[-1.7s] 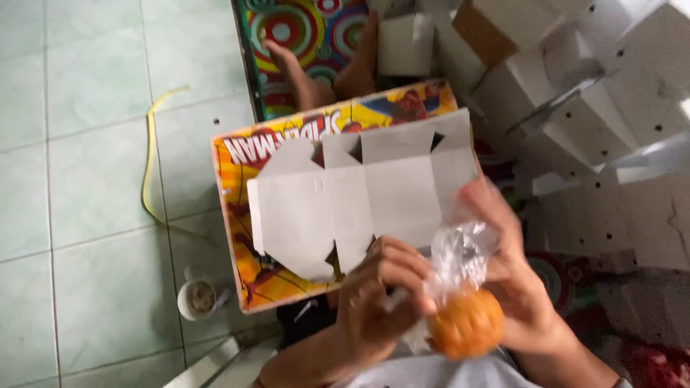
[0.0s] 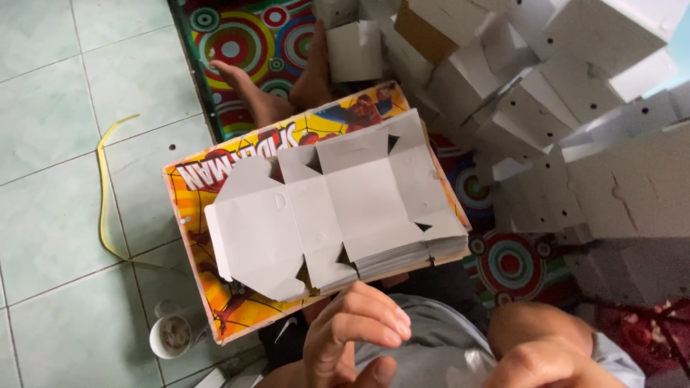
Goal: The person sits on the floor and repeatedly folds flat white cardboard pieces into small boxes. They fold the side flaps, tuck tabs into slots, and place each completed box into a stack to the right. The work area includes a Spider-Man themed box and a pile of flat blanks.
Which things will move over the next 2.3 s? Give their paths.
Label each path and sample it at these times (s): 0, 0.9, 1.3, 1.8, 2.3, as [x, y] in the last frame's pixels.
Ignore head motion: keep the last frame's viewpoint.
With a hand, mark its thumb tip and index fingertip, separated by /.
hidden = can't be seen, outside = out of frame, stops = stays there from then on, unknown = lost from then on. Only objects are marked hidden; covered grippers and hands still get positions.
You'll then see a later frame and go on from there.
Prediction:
clear plastic wrapper: [472, 370] [502, 305] [498, 267] stops
left hand: [389, 364]/[397, 342] [468, 333]/[465, 278] [399, 311]/[409, 298] [320, 337]/[311, 314] [294, 329]/[242, 331]
right hand: [470, 380]/[500, 387] [534, 272]/[522, 265] [432, 301]/[444, 260] [423, 276]/[431, 253] [423, 270]/[431, 273]

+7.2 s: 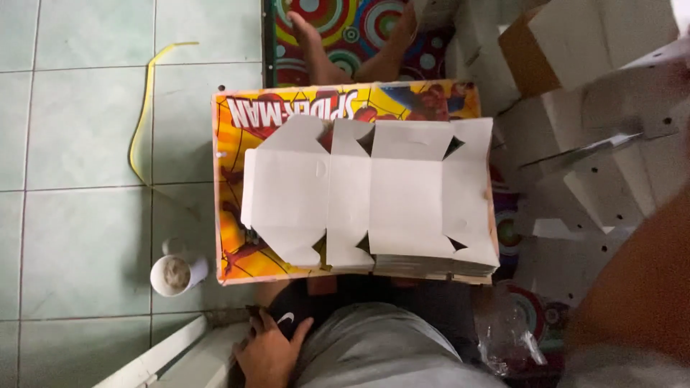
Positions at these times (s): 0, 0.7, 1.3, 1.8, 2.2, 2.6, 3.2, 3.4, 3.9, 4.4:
white cardboard box blank: [370, 194] [367, 184] [384, 189] [392, 186] [395, 185] [396, 186] [399, 183] [402, 183] [410, 187] [399, 187]
left hand: [311, 323]/[261, 314] [391, 251]/[392, 231] [417, 257]/[414, 228] [413, 209]/[405, 214] [426, 211]/[425, 218] [435, 216]/[430, 222] [437, 217]/[442, 205] [400, 233]/[405, 216] [406, 260]/[390, 221] [427, 240]/[421, 221]
right hand: [684, 94]/[666, 83] [498, 268]/[495, 242] [528, 247]/[519, 240] [532, 236]/[527, 232] [496, 220]/[498, 220] [487, 216]/[493, 223] [477, 223]/[483, 222] [495, 216]/[492, 212] [521, 216]/[531, 221] [504, 228]/[507, 224]

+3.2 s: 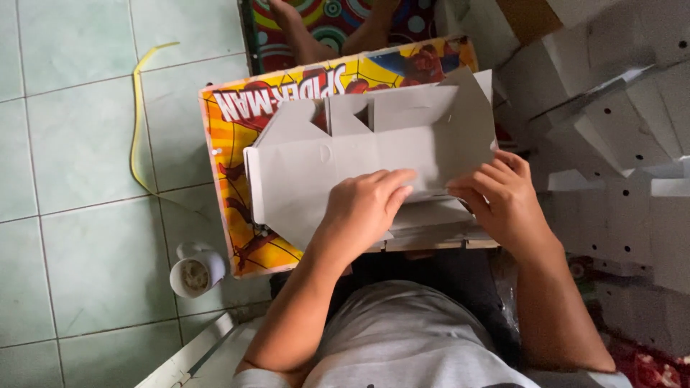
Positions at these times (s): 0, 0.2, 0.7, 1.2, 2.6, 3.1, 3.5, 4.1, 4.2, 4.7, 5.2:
white cardboard box blank: [377, 160] [381, 159] [386, 161] [376, 163] [383, 146] [542, 98] [512, 133] [427, 172] [428, 179] [435, 181] [444, 183]
left hand: [406, 186]/[410, 174] [354, 205]/[356, 187] [374, 232]/[352, 195] [396, 210]/[386, 192] [421, 205]/[428, 193] [400, 228]/[394, 207] [377, 255]/[349, 141] [395, 257]/[372, 166] [394, 247]/[373, 164] [390, 236]/[380, 169] [398, 242]/[392, 175]
right hand: [452, 187]/[458, 185] [469, 177]/[465, 174] [495, 174]/[505, 176] [476, 187]/[477, 183] [444, 202]/[439, 197] [540, 195]/[548, 202] [429, 212]/[430, 143] [514, 185]/[506, 173] [484, 212]/[483, 178] [450, 188]/[455, 159] [455, 186]/[465, 179]

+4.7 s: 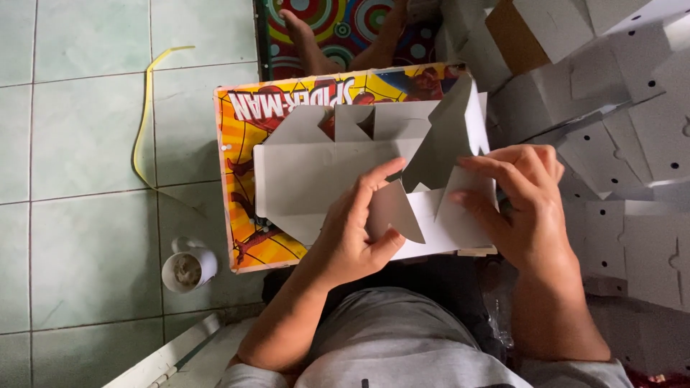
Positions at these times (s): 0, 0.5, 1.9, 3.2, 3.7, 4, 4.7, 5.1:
white cardboard box blank: [439, 189] [446, 190] [448, 211] [449, 215] [473, 177] [435, 155] [423, 155] [403, 175]
left hand: [404, 227]/[397, 165] [408, 237]/[408, 172] [430, 217]/[412, 209] [434, 218]/[430, 214] [347, 215]/[389, 191] [330, 209]/[395, 179] [348, 203]/[400, 178] [348, 200]/[402, 184]
right hand: [458, 190]/[464, 163] [462, 188]/[472, 181] [435, 262]/[451, 204] [436, 264]/[451, 210] [438, 253]/[486, 205] [485, 289]/[519, 237] [450, 204]/[469, 185] [452, 227]/[495, 182]

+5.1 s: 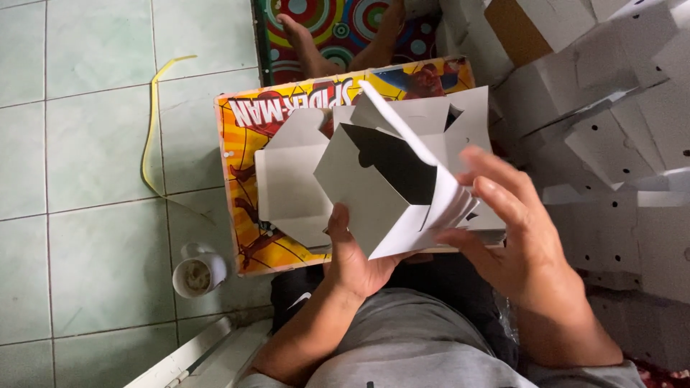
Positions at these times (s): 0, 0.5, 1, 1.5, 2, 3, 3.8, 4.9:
white cardboard box blank: [394, 178] [396, 195] [415, 204] [421, 208] [425, 213] [397, 186] [399, 189] [404, 178]
left hand: [340, 204]/[397, 186] [382, 236]/[362, 214] [419, 247]/[356, 202] [419, 247]/[363, 198] [426, 253]/[373, 209] [391, 233]/[356, 180] [423, 242]/[339, 166] [417, 252]/[350, 169]
right hand: [444, 229]/[481, 183] [488, 244]/[476, 206] [466, 196]/[430, 178] [465, 212]/[432, 198] [464, 212]/[444, 198] [423, 236]/[441, 147] [430, 234]/[449, 152] [420, 245]/[449, 155]

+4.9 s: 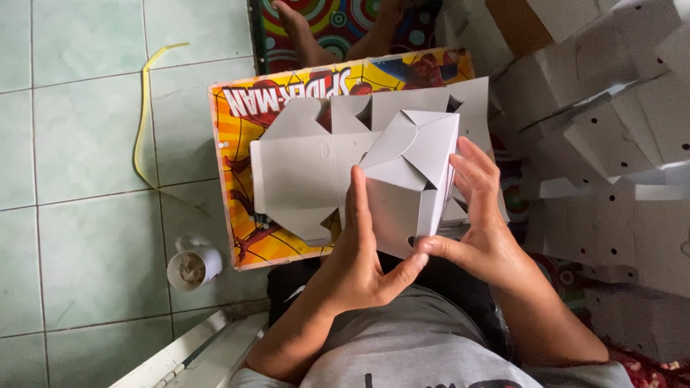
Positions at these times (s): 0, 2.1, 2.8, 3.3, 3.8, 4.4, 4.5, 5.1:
white cardboard box blank: [334, 164] [383, 162] [381, 169] [382, 173] [381, 171] [388, 166] [389, 167] [389, 160]
left hand: [422, 257]/[355, 172] [405, 224]/[403, 219] [380, 197]/[377, 198] [387, 199]/[391, 194] [401, 207]/[408, 207] [406, 210]/[413, 203] [379, 230]/[384, 220] [389, 203]/[383, 193]
right hand: [424, 250]/[456, 158] [606, 131]/[651, 90] [504, 238]/[487, 214] [472, 195]/[476, 195] [465, 208]/[473, 211] [455, 206]/[456, 203] [464, 199]/[467, 196] [470, 194]/[476, 193]

